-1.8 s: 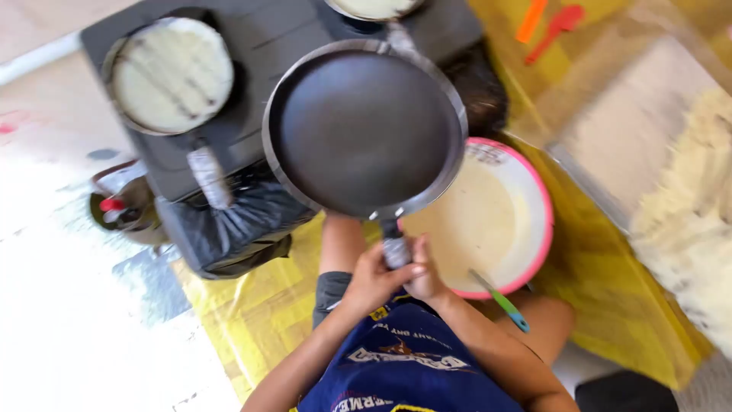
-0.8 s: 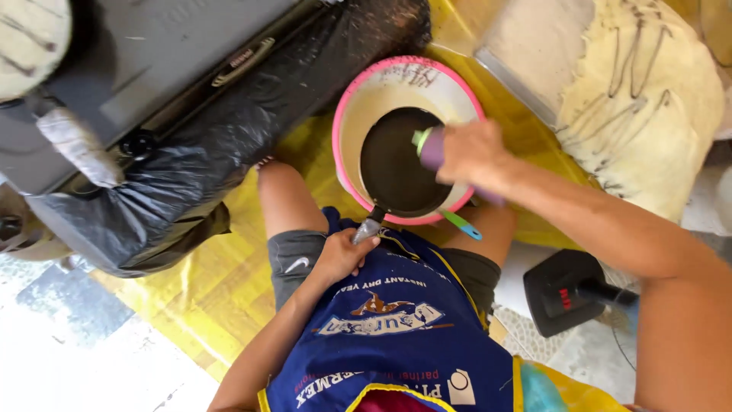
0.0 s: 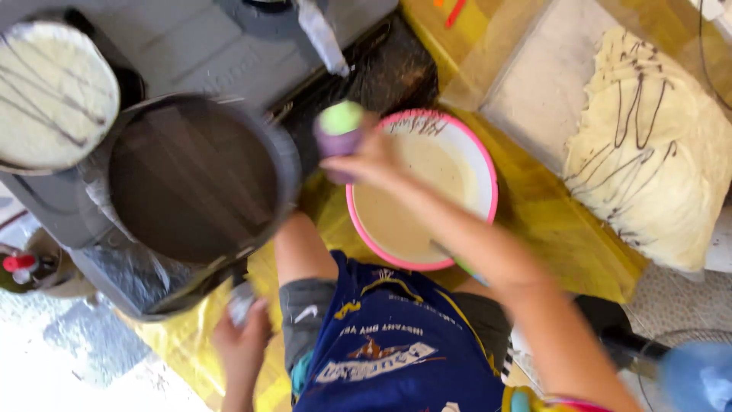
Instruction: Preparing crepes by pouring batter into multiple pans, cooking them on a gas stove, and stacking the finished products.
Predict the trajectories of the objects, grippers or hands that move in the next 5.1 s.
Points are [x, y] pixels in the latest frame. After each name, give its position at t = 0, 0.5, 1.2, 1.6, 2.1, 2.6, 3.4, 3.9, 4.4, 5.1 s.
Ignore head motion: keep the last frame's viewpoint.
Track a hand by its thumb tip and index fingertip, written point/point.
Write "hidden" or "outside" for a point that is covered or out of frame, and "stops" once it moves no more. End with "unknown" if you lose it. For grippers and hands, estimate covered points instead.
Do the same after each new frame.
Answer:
black frying pan with wrapped handle: [199, 180] [304, 180] [423, 194] [426, 186] [406, 173] [448, 166] [467, 201] [457, 195] [483, 207] [431, 187]
purple squeeze bottle with green cap: [340, 140] [277, 132] stops
ladle with green handle: [460, 262] [483, 252] [515, 239] [494, 231] [503, 199] [490, 226] [526, 218] [513, 214] [458, 256] [461, 267]
left hand: [265, 300]/[263, 308] [311, 298]/[307, 303] [365, 246]/[337, 248] [375, 234]/[362, 249] [358, 239]/[357, 257] [405, 231]/[403, 250] [406, 264]/[396, 274] [399, 256]/[387, 268] [397, 249]/[368, 253] [359, 237]/[353, 242]
right hand: [327, 163]/[352, 119] [416, 224]/[416, 222] [541, 266]/[540, 256] [524, 273]/[525, 247] [532, 250]/[537, 222] [525, 276]/[526, 251] [542, 273]/[553, 252] [531, 266]/[540, 248] [476, 282]/[476, 273] [483, 210]/[487, 214]

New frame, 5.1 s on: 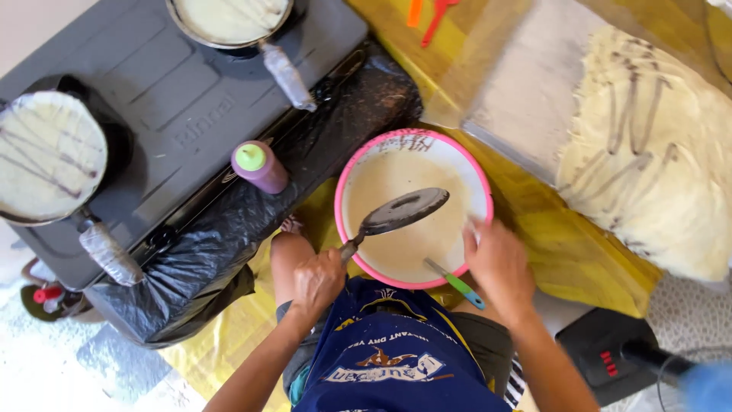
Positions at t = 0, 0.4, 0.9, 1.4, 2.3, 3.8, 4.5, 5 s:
black frying pan with wrapped handle: [404, 212] [386, 209] outside outside [288, 90] stops
black frying pan with wrapped handle: [229, 14] [229, 14] outside [543, 149] [660, 98] [389, 235] [353, 209] [244, 203]
purple squeeze bottle with green cap: [260, 167] [260, 167] [260, 167] [260, 167] [260, 167] [432, 243] [444, 222] [342, 255]
crepe with chocolate stripes: [229, 14] [229, 14] outside [536, 151] [620, 144] stops
left hand: [341, 262]/[336, 267] [363, 267]/[349, 275] [292, 88]/[302, 108] [254, 64]/[291, 71] [395, 240]/[408, 248] [364, 314]/[361, 327] [337, 307]/[339, 317] [277, 308]/[277, 327]
right hand: [461, 230]/[469, 233] [291, 61]/[285, 81] [478, 100]/[454, 100] [573, 255]/[549, 247] [706, 168]/[730, 136] [426, 266]/[423, 223] [410, 230]/[443, 184] [309, 276]/[322, 227]

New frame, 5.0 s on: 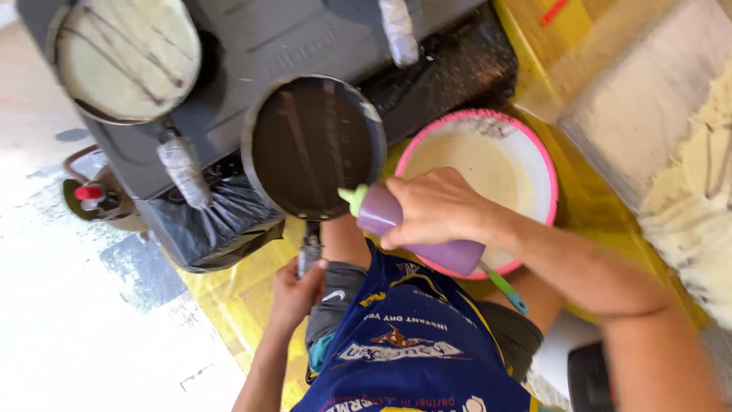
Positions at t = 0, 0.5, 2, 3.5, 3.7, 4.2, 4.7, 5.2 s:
black frying pan with wrapped handle: [313, 148] [365, 151] [541, 201] [607, 403] [614, 405] outside [631, 330] [393, 179]
purple squeeze bottle with green cap: [412, 227] [456, 193] [330, 120] stops
red spatula: [555, 10] [555, 10] [676, 234] outside outside outside [607, 385] [575, 30]
left hand: [324, 262]/[320, 280] [354, 262]/[349, 274] [465, 270]/[447, 281] [533, 403]/[505, 393] [534, 402]/[511, 396] [545, 399]/[520, 399] [501, 340]/[475, 352] [363, 282]/[364, 289]
right hand: [382, 241]/[398, 193] [419, 203]/[445, 164] [630, 257]/[626, 253] outside outside outside [581, 391]/[580, 391] [551, 84]/[577, 53]

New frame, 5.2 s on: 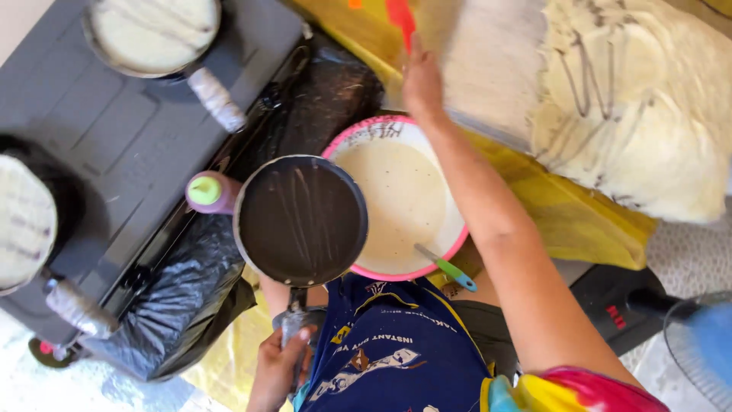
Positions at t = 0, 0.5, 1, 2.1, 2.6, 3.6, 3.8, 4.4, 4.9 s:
black frying pan with wrapped handle: [301, 220] [338, 235] [370, 226] [354, 181] [411, 230] [387, 225] [407, 252] [368, 233] [379, 209]
ladle with green handle: [446, 267] [443, 245] [467, 245] [442, 227] [447, 213] [463, 237] [439, 251] [433, 269] hidden
left hand: [308, 328]/[316, 332] [334, 303]/[326, 330] [341, 274]/[319, 287] [363, 262]/[369, 273] [380, 267]/[374, 286] [348, 278]/[323, 282] [342, 284]/[318, 298] [326, 279]/[331, 282] [330, 265]/[328, 257]
right hand: [409, 73]/[415, 38] [457, 257]/[460, 254] [524, 279]/[525, 260] [510, 286]/[503, 261] [490, 271]/[493, 247] [495, 278]/[500, 265] [468, 280]/[470, 264] [435, 289]/[449, 270] [157, 316]/[161, 287]

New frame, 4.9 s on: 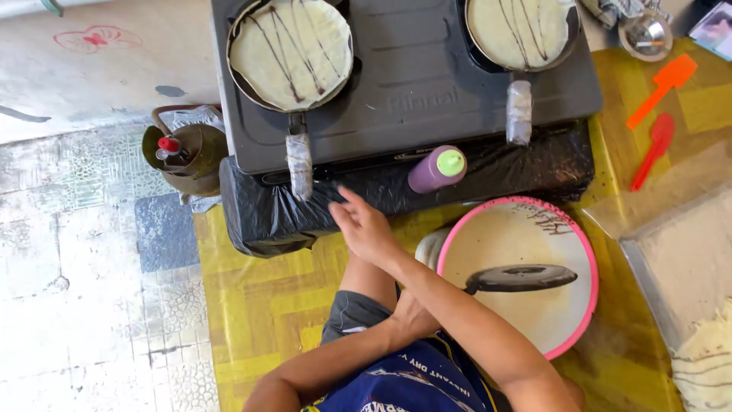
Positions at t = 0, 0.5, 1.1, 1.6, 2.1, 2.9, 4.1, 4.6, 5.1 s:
black frying pan with wrapped handle: [522, 278] [543, 230] [285, 49] [279, 60] stops
black frying pan with wrapped handle: [289, 51] [288, 28] [593, 170] [702, 326] outside hidden [422, 226] [500, 289] [380, 172]
purple squeeze bottle with green cap: [437, 169] [437, 169] [437, 169] [437, 169] [437, 169] [437, 169] [505, 296] [559, 349] [531, 218]
crepe with chocolate stripes: [289, 51] [288, 28] [594, 168] [707, 328] [726, 333] outside stops
left hand: [418, 277]/[421, 269] [433, 254]/[428, 261] [292, 128]/[304, 148] unknown
right hand: [330, 209]/[338, 189] [304, 110]/[286, 118] [610, 347]/[574, 294] outside/[656, 399] outside unknown

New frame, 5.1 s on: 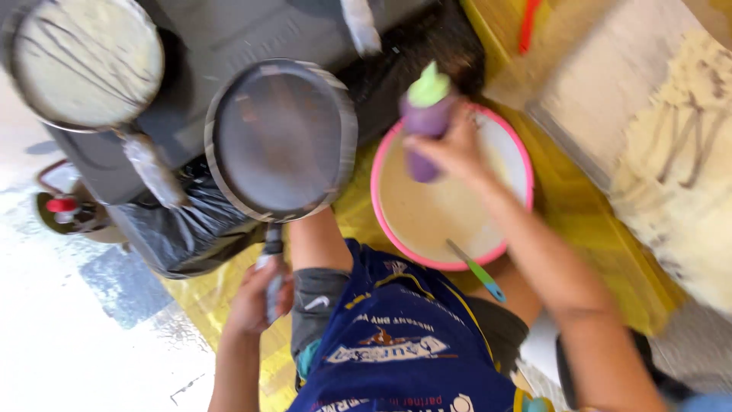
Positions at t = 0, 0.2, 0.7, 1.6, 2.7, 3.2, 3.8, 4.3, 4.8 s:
black frying pan with wrapped handle: [281, 140] [221, 137] [311, 132] [548, 372] [368, 179] [393, 182] [435, 183] [429, 162] [450, 141]
purple squeeze bottle with green cap: [427, 124] [337, 114] hidden hidden [322, 109] stops
ladle with green handle: [477, 270] [477, 270] [477, 270] [477, 270] [477, 270] [475, 248] [513, 249] [530, 217] [535, 231]
red spatula: [530, 24] [530, 24] outside [553, 394] [522, 31] hidden hidden hidden hidden
left hand: [278, 262]/[292, 277] [227, 274]/[252, 293] [285, 236]/[299, 261] [481, 351]/[454, 359] [356, 275]/[343, 289] [367, 263]/[347, 281] [391, 238]/[367, 242] [388, 222]/[381, 239] [414, 239]/[411, 250]
right hand: [405, 145]/[440, 103] [323, 137]/[347, 91] [526, 18]/outside outside [511, 75]/[536, 42] [481, 268]/[487, 264] [559, 306]/[552, 270] [565, 277]/[563, 250] [585, 303]/[573, 273]

